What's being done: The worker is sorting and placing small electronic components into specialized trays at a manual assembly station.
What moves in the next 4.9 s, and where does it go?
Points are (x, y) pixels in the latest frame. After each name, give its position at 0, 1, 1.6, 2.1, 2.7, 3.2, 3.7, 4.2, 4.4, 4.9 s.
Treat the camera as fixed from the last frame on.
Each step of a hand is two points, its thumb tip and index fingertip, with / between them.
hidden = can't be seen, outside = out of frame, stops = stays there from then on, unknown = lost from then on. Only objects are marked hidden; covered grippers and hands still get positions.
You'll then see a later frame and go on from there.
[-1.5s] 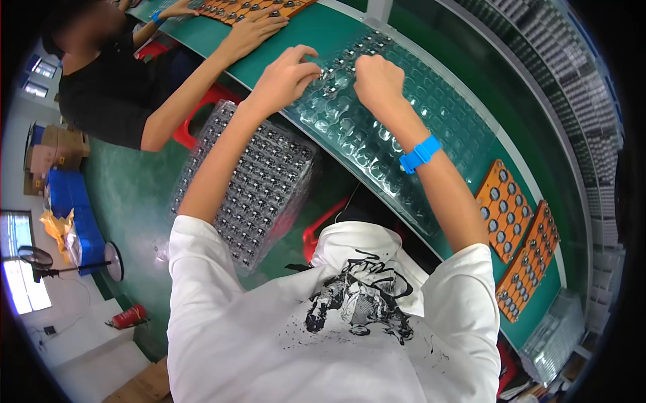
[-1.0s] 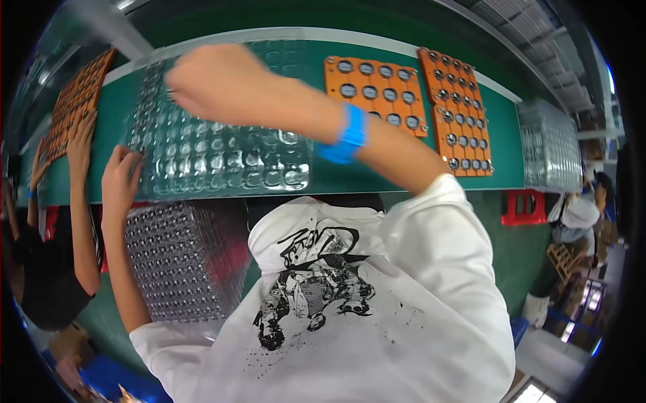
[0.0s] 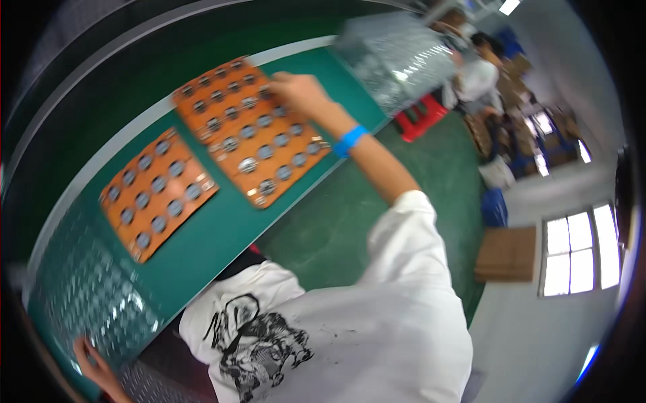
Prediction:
small round black electronic component: (266, 92) (289, 102) (286, 109) (285, 107) (287, 108) (289, 109) (292, 105) (281, 111) stops
small round black electronic component: hidden (100, 307) (108, 284) (112, 191) (123, 184) (124, 184) (123, 180) (116, 189) stops
left hand: (83, 343)/(79, 335) (95, 316)/(95, 311) (100, 297)/(99, 293) (106, 203)/(101, 200) (114, 189)/(109, 189) (115, 189)/(113, 185) (117, 186)/(115, 183) (108, 195)/(104, 197) (118, 170)/(114, 169) (136, 170)/(132, 171)
right hand: (282, 97)/(274, 91) (302, 103)/(298, 98) (299, 112)/(293, 102) (300, 108)/(295, 105) (302, 106)/(298, 103) (302, 106)/(298, 104) (310, 106)/(302, 103) (298, 114)/(289, 110) (299, 106)/(295, 104) (297, 108)/(293, 103)

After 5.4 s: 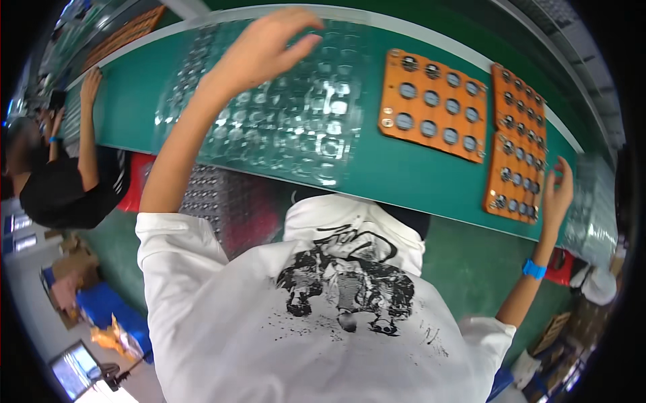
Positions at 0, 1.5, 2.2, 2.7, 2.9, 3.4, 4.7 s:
small round black electronic component: hidden hidden hidden hidden hidden (208, 43) (546, 145)
small round black electronic component: hidden hidden hidden hidden hidden (192, 42) (180, 26)
left hand: (313, 40)/(318, 25) (182, 36)/(186, 23) (178, 49)/(184, 37) (186, 46)/(189, 41) (190, 47)/(191, 43) (189, 50)/(191, 46) (173, 30)/(174, 26)
right hand: (550, 169)/(556, 153) (176, 46)/(182, 30) (186, 54)/(190, 49) (209, 48)/(214, 49) (210, 45)/(213, 44) (211, 43)/(215, 41) (545, 151)/(545, 144)

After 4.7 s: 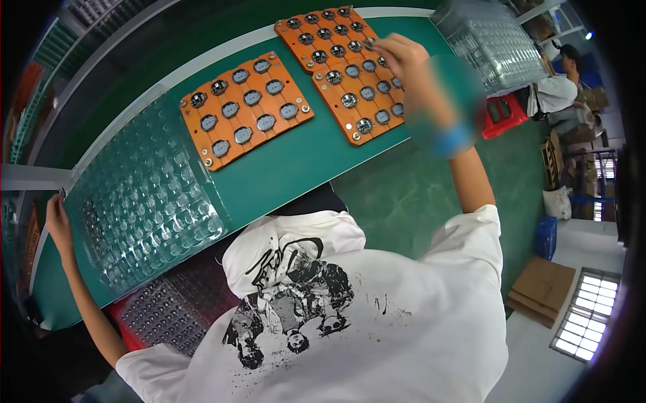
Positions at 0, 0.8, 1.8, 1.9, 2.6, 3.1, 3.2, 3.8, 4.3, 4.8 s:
small round black electronic component: (369, 43) (366, 66) (395, 81) (395, 81) (395, 81) hidden hidden hidden hidden (395, 82)
small round black electronic component: hidden hidden hidden hidden hidden (377, 66) (368, 67) (350, 70) stops
small round black electronic component: (63, 192) (361, 43) (353, 22) (353, 23) (360, 52) (362, 65) (356, 65) hidden hidden hidden
left hand: (60, 200)/(59, 195) (338, 44)/(339, 39) (346, 24)/(345, 20) (347, 24)/(346, 20) (347, 66)/(344, 64) (351, 68)/(344, 66) (347, 68)/(341, 65) (320, 32)/(316, 31) (335, 68)/(332, 69) (374, 88)/(367, 85)
right hand: (374, 49)/(368, 43) (374, 75)/(366, 68) (409, 90)/(399, 82) (410, 90)/(399, 82) (392, 83)/(392, 79) (380, 71)/(376, 65) (369, 69)/(364, 63) (354, 72)/(353, 68) (361, 70)/(357, 65) (384, 59)/(378, 48)

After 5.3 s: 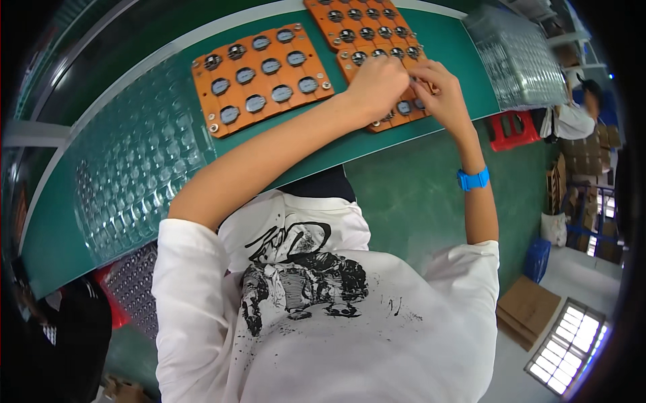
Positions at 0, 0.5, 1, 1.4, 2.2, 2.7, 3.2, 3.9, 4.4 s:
small round black electronic component: (411, 79) (393, 81) (397, 81) hidden hidden hidden (392, 81) stops
small round black electronic component: hidden hidden hidden hidden hidden hidden (350, 21) (408, 77) (408, 74)
small round black electronic component: hidden hidden hidden hidden (77, 185) (70, 180) (64, 175) (263, 39) (264, 41)
left hand: (390, 90)/(394, 84) (356, 87)/(355, 81) (61, 170)/(62, 164) (71, 197)/(70, 187) (79, 189)/(77, 184) (78, 195)/(75, 180) (62, 181)/(62, 179) (257, 34)/(252, 32) (257, 39)/(250, 36)
right hand: (412, 82)/(411, 72) (403, 85)/(401, 78) (405, 89)/(404, 75) (217, 77)/(216, 73) (85, 168)/(85, 163) (74, 197)/(72, 194) (363, 26)/(360, 17) (426, 86)/(417, 78) (418, 81)/(414, 74)

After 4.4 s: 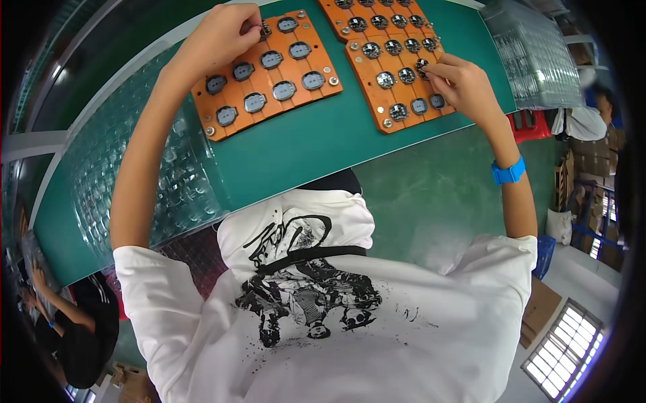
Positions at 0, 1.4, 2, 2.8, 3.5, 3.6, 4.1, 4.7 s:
left hand: (256, 28)/(249, 25) (259, 29)/(245, 28) (272, 3)/(262, 5) (295, 22)/(283, 21) (307, 29)/(310, 26) (302, 33)/(303, 30) (71, 201)/(70, 190) (84, 206)/(79, 201)
right hand: (434, 76)/(429, 68) (434, 113)/(431, 106) (437, 116)/(432, 110) (440, 117)/(430, 109) (444, 108)/(436, 103) (440, 107)/(435, 102) (212, 156)/(220, 142) (94, 199)/(90, 191)

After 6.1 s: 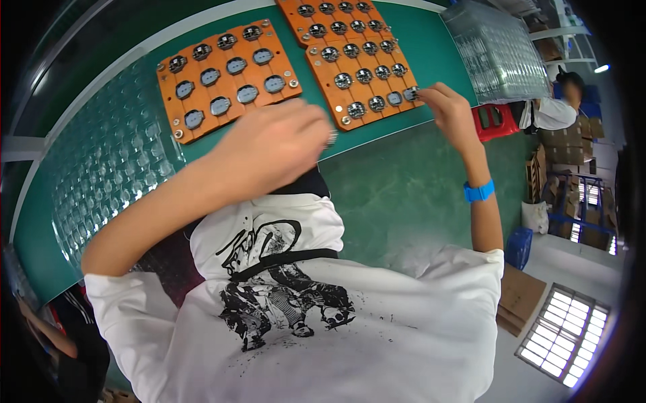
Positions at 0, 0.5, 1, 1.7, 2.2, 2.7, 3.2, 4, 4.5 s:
small round black electronic component: (414, 95) (415, 96) (406, 98) (394, 100) stops
small round black electronic component: (331, 136) hidden hidden hidden (189, 36) (185, 89) (190, 87) stops
left hand: (313, 147)/(315, 138) (400, 106)/(400, 98) (395, 108)/(399, 99) (365, 33)/(360, 32) (180, 42)/(181, 38) (181, 94)/(180, 87) (181, 92)/(178, 89) (184, 94)/(177, 91) (187, 93)/(179, 91)
right hand: (428, 100)/(424, 93) (422, 103)/(415, 95) (422, 104)/(416, 96) (402, 104)/(402, 97) (410, 107)/(408, 102) (406, 106)/(403, 99) (411, 104)/(406, 100) (380, 54)/(377, 47) (370, 30)/(367, 27)

